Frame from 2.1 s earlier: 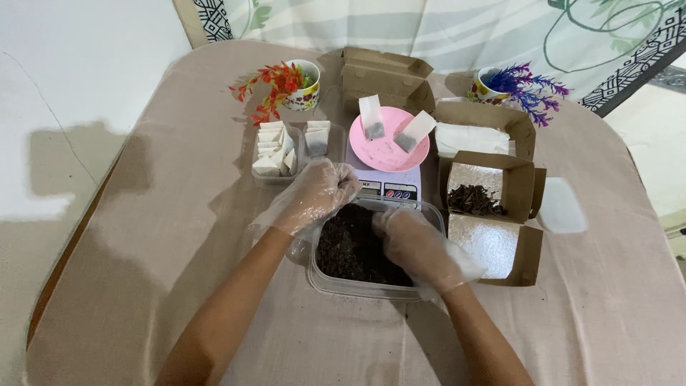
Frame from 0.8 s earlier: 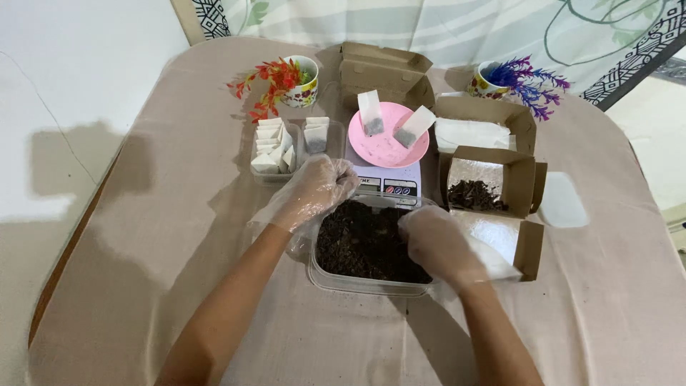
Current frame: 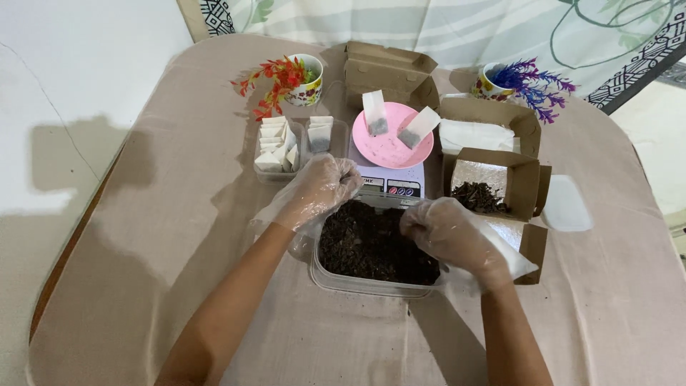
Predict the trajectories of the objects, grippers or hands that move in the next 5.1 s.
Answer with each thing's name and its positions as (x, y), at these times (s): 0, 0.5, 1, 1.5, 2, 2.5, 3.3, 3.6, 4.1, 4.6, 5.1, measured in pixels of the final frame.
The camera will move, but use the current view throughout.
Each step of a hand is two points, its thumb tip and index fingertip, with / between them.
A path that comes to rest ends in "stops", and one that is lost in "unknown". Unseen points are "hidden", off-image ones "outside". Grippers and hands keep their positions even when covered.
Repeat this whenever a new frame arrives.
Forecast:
right hand: (410, 229)/(396, 223) (390, 228)/(393, 223) (399, 232)/(390, 228) (401, 237)/(397, 233) (405, 236)/(391, 221) (394, 226)/(391, 224) (384, 239)/(379, 228) (397, 229)/(397, 223) (387, 235)/(385, 232) (491, 187)/(477, 181) (397, 238)/(399, 234)

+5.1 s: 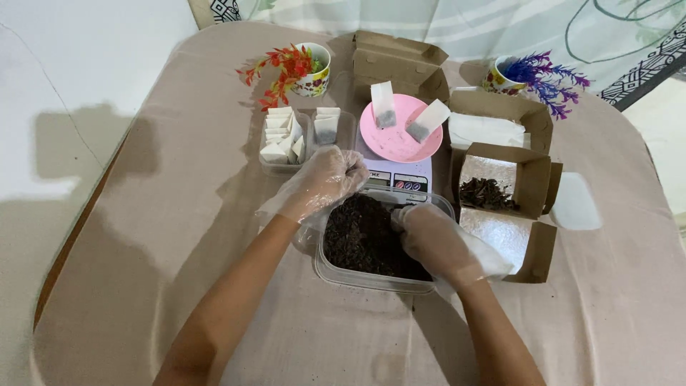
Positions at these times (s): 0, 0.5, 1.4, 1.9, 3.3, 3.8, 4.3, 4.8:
dark loose tea leaves: (376, 239) (381, 238) (383, 239) (384, 239) (388, 238) (400, 250) stops
left hand: (366, 173)/(363, 180) (365, 171)/(362, 177) (366, 169)/(360, 178) (368, 169)/(360, 178) (366, 172)/(361, 179) (369, 171)/(366, 178) (404, 185)/(411, 183) (418, 189)/(418, 192)
right hand: (403, 233)/(404, 229) (407, 228)/(396, 220) (413, 224)/(405, 218) (413, 219)/(408, 216) (426, 224)/(404, 221) (418, 220)/(392, 205) (454, 167)/(428, 138) (471, 170)/(430, 140)

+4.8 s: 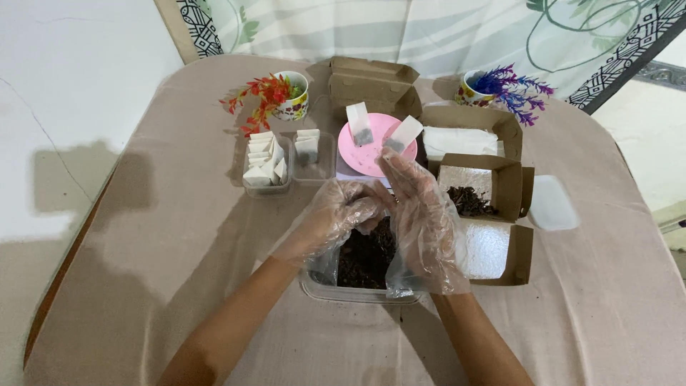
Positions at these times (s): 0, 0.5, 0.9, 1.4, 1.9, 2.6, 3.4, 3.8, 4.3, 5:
dark loose tea leaves: (367, 256) (367, 256) (367, 256) (367, 256) (357, 261) (361, 258) (352, 261) (363, 255) stops
left hand: (387, 202)/(387, 205) (404, 242)/(393, 239) (397, 249)/(397, 244) (361, 222)/(367, 221) (355, 209)/(348, 212) (355, 215)/(341, 212) (354, 204)/(344, 213) (357, 215)/(342, 215) (361, 214)/(345, 212) (349, 202)/(344, 213)
right hand: (431, 181)/(395, 156) (443, 176)/(417, 143) (449, 175)/(446, 137) (417, 202)/(406, 192) (371, 249)/(371, 243) (379, 252)/(380, 247) (372, 260)/(356, 242) (394, 241)/(387, 237) (394, 245)/(388, 240) (376, 237)/(372, 231)

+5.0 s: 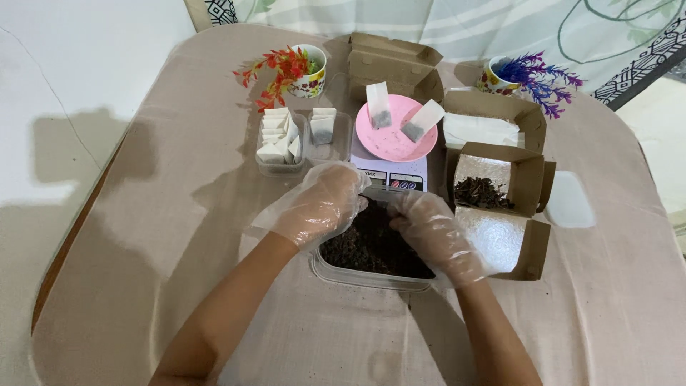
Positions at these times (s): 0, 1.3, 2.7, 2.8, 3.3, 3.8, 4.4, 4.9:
left hand: (366, 184)/(360, 195) (369, 199)/(356, 199) (372, 201)/(354, 201) (371, 204)/(354, 201) (375, 196)/(358, 199) (372, 201)/(354, 195) (372, 191)/(356, 190) (369, 188)/(360, 193)
right hand: (389, 222)/(385, 215) (402, 224)/(393, 222) (497, 186)/(489, 183) (499, 184)/(500, 184) (405, 218)/(398, 209) (396, 225)/(382, 218) (406, 218)/(401, 218) (398, 227)/(394, 216)

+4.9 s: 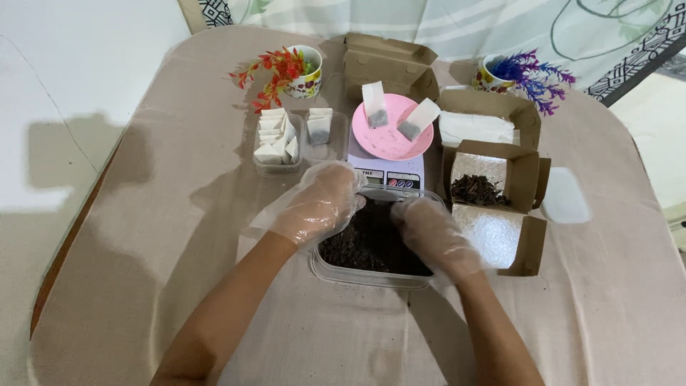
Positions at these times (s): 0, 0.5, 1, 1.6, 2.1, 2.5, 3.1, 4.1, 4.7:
right hand: (396, 225)/(392, 215) (413, 222)/(403, 208) (408, 218)/(405, 213) (415, 214)/(402, 208) (417, 218)/(402, 208) (395, 227)/(389, 222) (403, 220)/(394, 213) (445, 185)/(446, 178) (433, 211)/(413, 204)

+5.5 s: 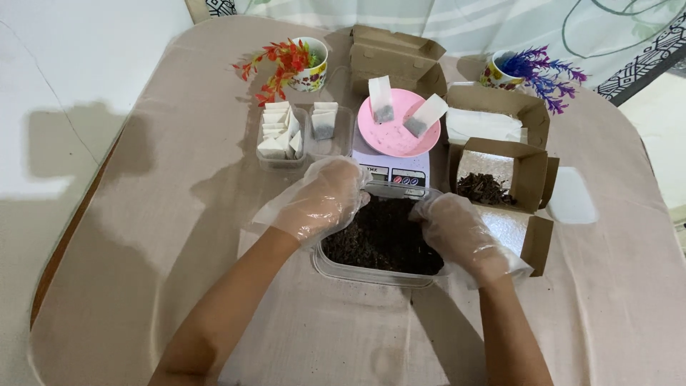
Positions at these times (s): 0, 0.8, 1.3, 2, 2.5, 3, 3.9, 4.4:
right hand: (420, 220)/(412, 216) (420, 224)/(408, 220) (405, 226)/(393, 223) (396, 233)/(390, 218) (405, 220)/(398, 216) (418, 222)/(405, 214) (413, 215)/(403, 212) (429, 202)/(415, 203)

